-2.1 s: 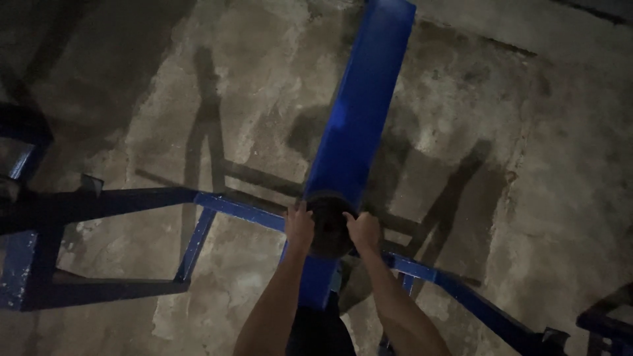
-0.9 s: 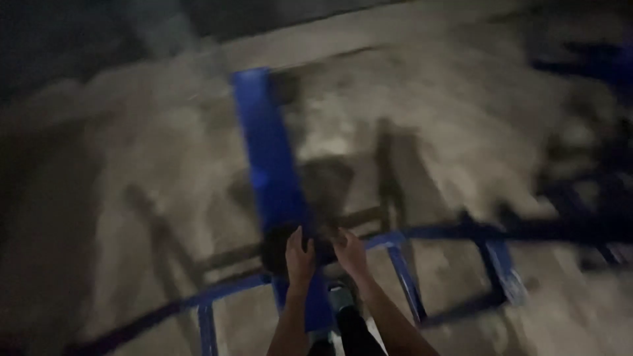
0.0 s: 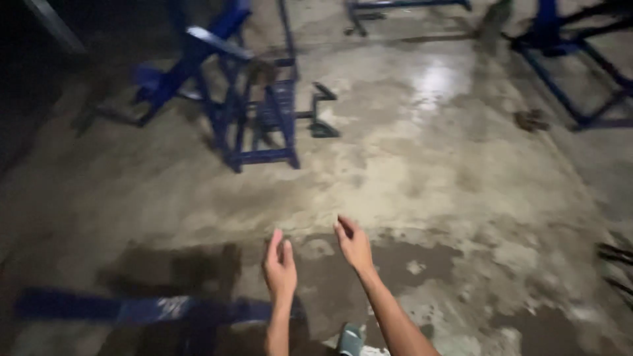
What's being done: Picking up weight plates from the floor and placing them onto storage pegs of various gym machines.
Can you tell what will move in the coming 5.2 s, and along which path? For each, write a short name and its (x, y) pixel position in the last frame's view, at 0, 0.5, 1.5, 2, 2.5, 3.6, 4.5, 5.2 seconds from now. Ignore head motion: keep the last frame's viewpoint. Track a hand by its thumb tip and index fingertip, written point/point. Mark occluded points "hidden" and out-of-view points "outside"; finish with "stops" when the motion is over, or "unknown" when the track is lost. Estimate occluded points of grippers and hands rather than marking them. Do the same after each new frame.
round iron weight plate with raised lettering: (260, 73) (260, 73) (260, 73) (283, 46) (283, 65) (274, 85) (288, 144) (318, 194)
left hand: (288, 245)/(279, 232) (341, 164)/(332, 150) (296, 51)/(287, 52) (280, 52)/(271, 58) (281, 71)/(268, 84) (267, 96)/(263, 94) (279, 143)/(271, 159) (323, 190)/(322, 208)
right hand: (336, 226)/(340, 218) (392, 156)/(394, 150) (318, 55)/(318, 56) (296, 60)/(296, 64) (292, 64)/(293, 63) (283, 78)/(286, 81) (289, 129)/(285, 129) (312, 171)/(304, 175)

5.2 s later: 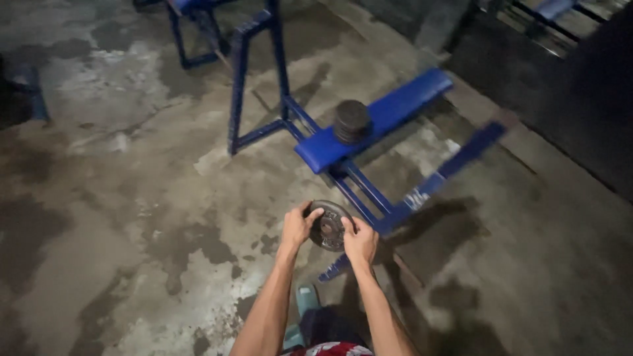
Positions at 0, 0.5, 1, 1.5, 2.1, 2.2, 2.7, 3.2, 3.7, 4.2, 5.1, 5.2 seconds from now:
round iron weight plate with raised lettering: (327, 225) (324, 174) (316, 96) (327, 101) (331, 108) (332, 107) (333, 106) (333, 116) (333, 116) hidden hidden hidden
left hand: (321, 209)/(312, 201) (312, 157)/(305, 150) (308, 79)/(305, 76) (317, 84)/(322, 76) (320, 93)/(325, 86) (321, 92)/(325, 85) (323, 93)/(327, 89) (343, 74)/(346, 68) (368, 95)/(377, 91) (334, 171)/(349, 172) (134, 323)/(133, 350) (90, 348)/outside
right hand: (343, 218)/(349, 219) (337, 162)/(345, 163) (326, 90)/(335, 87) (339, 96)/(345, 99) (342, 97)/(348, 100) (343, 97)/(349, 101) (344, 88)/(347, 93) (352, 89)/(358, 91) (373, 103)/(383, 106) (309, 185)/(313, 199) (48, 327)/(15, 353) (8, 341)/outside

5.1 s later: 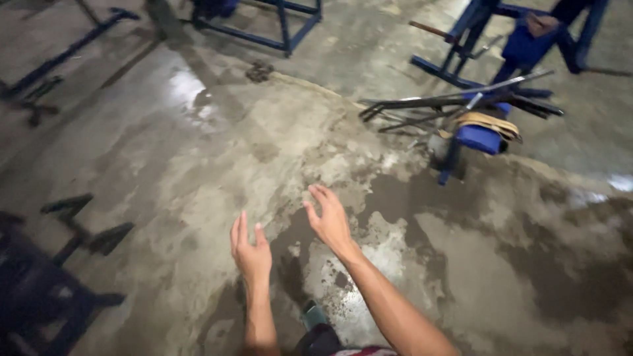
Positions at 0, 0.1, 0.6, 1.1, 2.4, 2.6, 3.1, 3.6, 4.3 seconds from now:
pinkish-brown cloth: (540, 24) (540, 24) (540, 24) (540, 24) (540, 24) (540, 24) (527, 32) (526, 15) (429, 57)
left hand: (257, 226)/(242, 211) (272, 203)/(259, 189) (349, 144)/(344, 127) (442, 85)/(440, 69) (523, 45)/(522, 33) (516, 50)/(511, 40) (506, 55)/(500, 48) (505, 32)/(506, 27) (408, 68)/(401, 57)
right hand: (307, 203)/(312, 187) (319, 189)/(326, 174) (390, 145)/(401, 135) (475, 86)/(486, 79) (537, 45)/(546, 38) (530, 42)/(537, 36) (518, 49)/(522, 46) (515, 36)/(520, 29) (423, 66)/(416, 56)

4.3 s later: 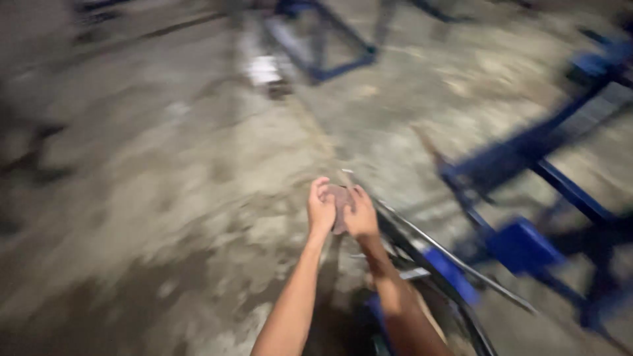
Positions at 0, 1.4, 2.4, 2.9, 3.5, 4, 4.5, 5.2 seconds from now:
pinkish-brown cloth: (338, 206) outside outside outside outside outside outside outside
left hand: (329, 197)/(326, 179) outside outside outside outside outside outside outside
right hand: (348, 205)/(349, 186) outside outside outside outside outside outside outside

